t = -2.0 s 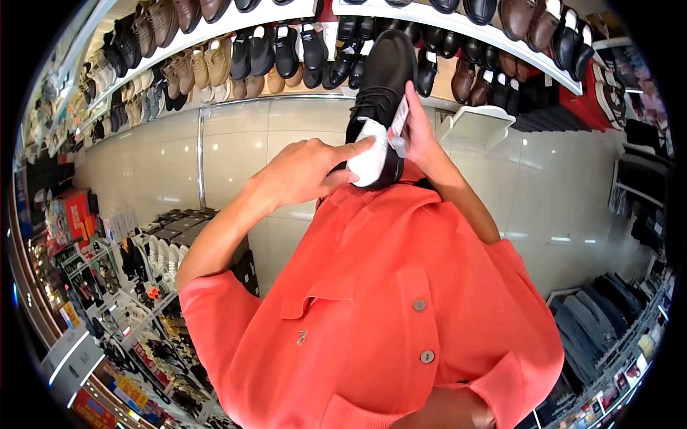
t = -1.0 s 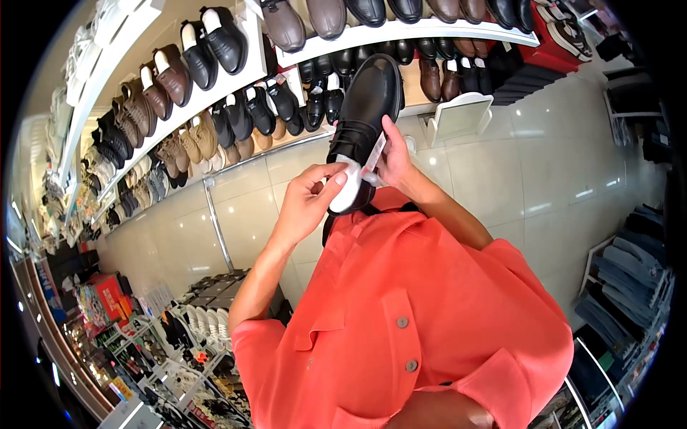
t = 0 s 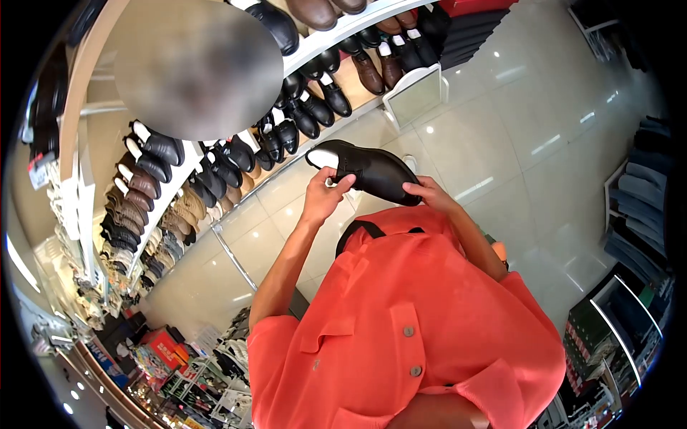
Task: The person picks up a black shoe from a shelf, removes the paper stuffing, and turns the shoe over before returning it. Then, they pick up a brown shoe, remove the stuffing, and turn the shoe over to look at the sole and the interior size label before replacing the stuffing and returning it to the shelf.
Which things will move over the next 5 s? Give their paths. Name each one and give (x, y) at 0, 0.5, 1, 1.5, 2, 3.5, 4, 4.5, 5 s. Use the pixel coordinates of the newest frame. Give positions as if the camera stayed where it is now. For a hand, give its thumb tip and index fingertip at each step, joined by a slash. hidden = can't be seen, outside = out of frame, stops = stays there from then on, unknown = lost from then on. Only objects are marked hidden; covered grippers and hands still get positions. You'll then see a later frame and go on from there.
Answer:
black lace-up shoe: (365, 171) (388, 131) (372, 114) (359, 97) (354, 86) stops
white shoe stuffing: (323, 159) (375, 104) (366, 92) (353, 81) (346, 70) stops
left hand: (351, 177)/(345, 179) (381, 134)/(373, 131) (368, 113)/(360, 110) (352, 99)/(346, 96) (349, 86)/(343, 84) (350, 199)/(342, 190) (358, 220)/(352, 217) (340, 223)/(338, 221) (257, 187)/(261, 186)
right hand: (405, 182)/(399, 188) (426, 205)/(438, 189) (403, 203)/(424, 180) (398, 194)/(417, 172) (397, 193)/(416, 172) (449, 175)/(453, 182) (457, 164)/(459, 165) (427, 61)/(439, 76) unknown

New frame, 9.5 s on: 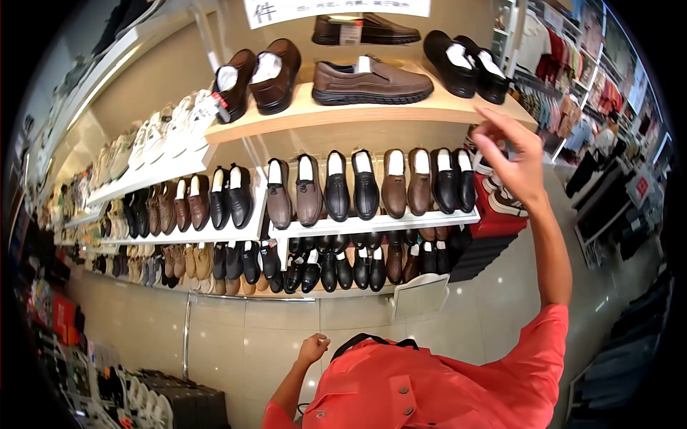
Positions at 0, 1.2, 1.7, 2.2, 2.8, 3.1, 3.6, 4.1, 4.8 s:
white shoe stuffing: (363, 64) (363, 64) (363, 64) (363, 64) (363, 64) (363, 64) (364, 65) (361, 66) (364, 79)

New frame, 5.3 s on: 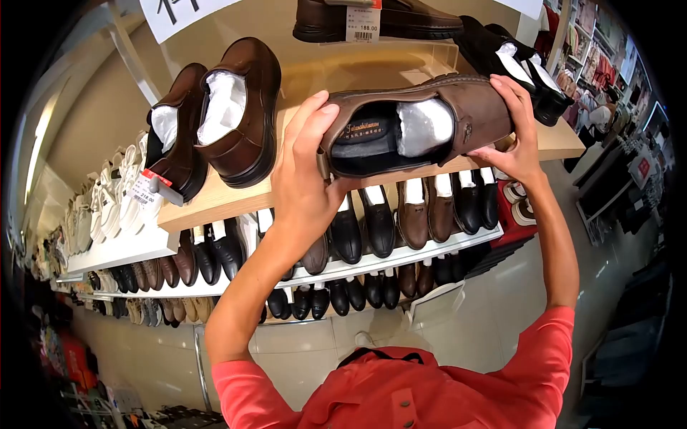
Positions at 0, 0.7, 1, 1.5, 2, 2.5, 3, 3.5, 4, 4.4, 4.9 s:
brown slip-on shoe: (416, 127) (410, 122) (409, 115) (425, 110) (423, 109) (433, 113) (431, 110) (433, 110) (435, 82) (317, 145) (331, 167)
white shoe stuffing: (424, 127) (403, 122) (401, 114) (403, 98) (404, 98) (405, 97) (399, 84) (396, 94) hidden hidden hidden
left hand: (350, 167)/(333, 106) (358, 160)/(318, 93) (380, 141)/(383, 109) (423, 121)/(403, 49) (418, 121)/(413, 73) (437, 119)/(419, 76) (416, 106)/(407, 69) (416, 109)/(401, 75) (363, 70)/(364, 60) (309, 155)/(341, 140) (329, 171)/(361, 165)
right hand: (469, 149)/(490, 80) (474, 146)/(492, 81) (471, 145)/(490, 81) (475, 144)/(495, 85) (476, 145)/(498, 85) (471, 150)/(510, 100) (472, 150)/(512, 110) (475, 152)/(535, 89) (552, 191)/outside (472, 36)/outside (369, 20)/(319, 38)

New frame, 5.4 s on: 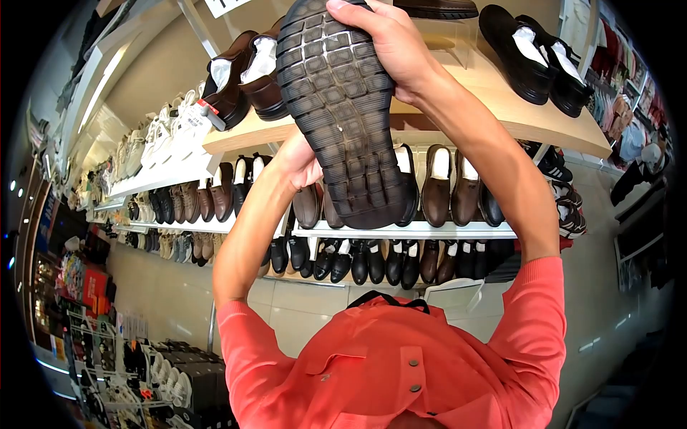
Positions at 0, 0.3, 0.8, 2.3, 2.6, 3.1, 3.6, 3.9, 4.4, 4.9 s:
brown slip-on shoe: (342, 109) (339, 102) (367, 94) (294, 204) (221, 268) (203, 275) (189, 302) (196, 290) (193, 289) (204, 310)
white shoe stuffing: hidden hidden hidden (263, 177) (195, 244) (199, 272) (191, 310) (188, 309) (191, 304) (202, 334)
left hand: (332, 110)/(360, 118) (325, 105)/(358, 111) (321, 120)/(356, 120) (269, 272)/(267, 225) (222, 330)/(210, 278) (218, 346)/(174, 298) (231, 334)/(168, 308) (232, 326)/(187, 286) (228, 321)/(175, 293) (222, 335)/(209, 289)
right hand: (331, 2)/(318, 12) (338, 1)/(330, 13) outside/(366, 1) (355, 69)/(327, 79) (237, 153)/(234, 145) (222, 172)/(219, 162) (137, 250)/(145, 193) (146, 267)/(146, 213) (147, 259)/(156, 197) (144, 302)/(145, 239)

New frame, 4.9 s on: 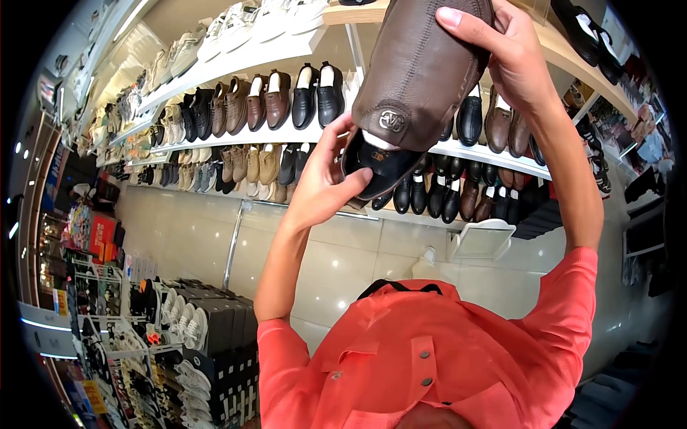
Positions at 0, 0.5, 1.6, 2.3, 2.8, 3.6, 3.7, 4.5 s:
brown slip-on shoe: (413, 94) (393, 107) (461, 125) (460, 109) (449, 119) (477, 135) (478, 143) (456, 172)
white shoe stuffing: (379, 140) (359, 152) (474, 155) (426, 133) (388, 150) (397, 152) (353, 128) (304, 198)
left hand: (368, 172)/(355, 116) (378, 154)/(377, 125) (397, 162)/(429, 150) (394, 142)/(393, 133) (418, 165)/(409, 133) (362, 189)/(341, 148) (318, 181)/(287, 143) (309, 233)/(323, 210)
right hand: (448, 7)/outside (406, 39)/(406, 10) (518, 55)/(491, 42) (512, 82)/(473, 67) (493, 129)/(460, 98) (532, 112)/(500, 90) (548, 111)/(513, 88) (521, 135)/(470, 115)

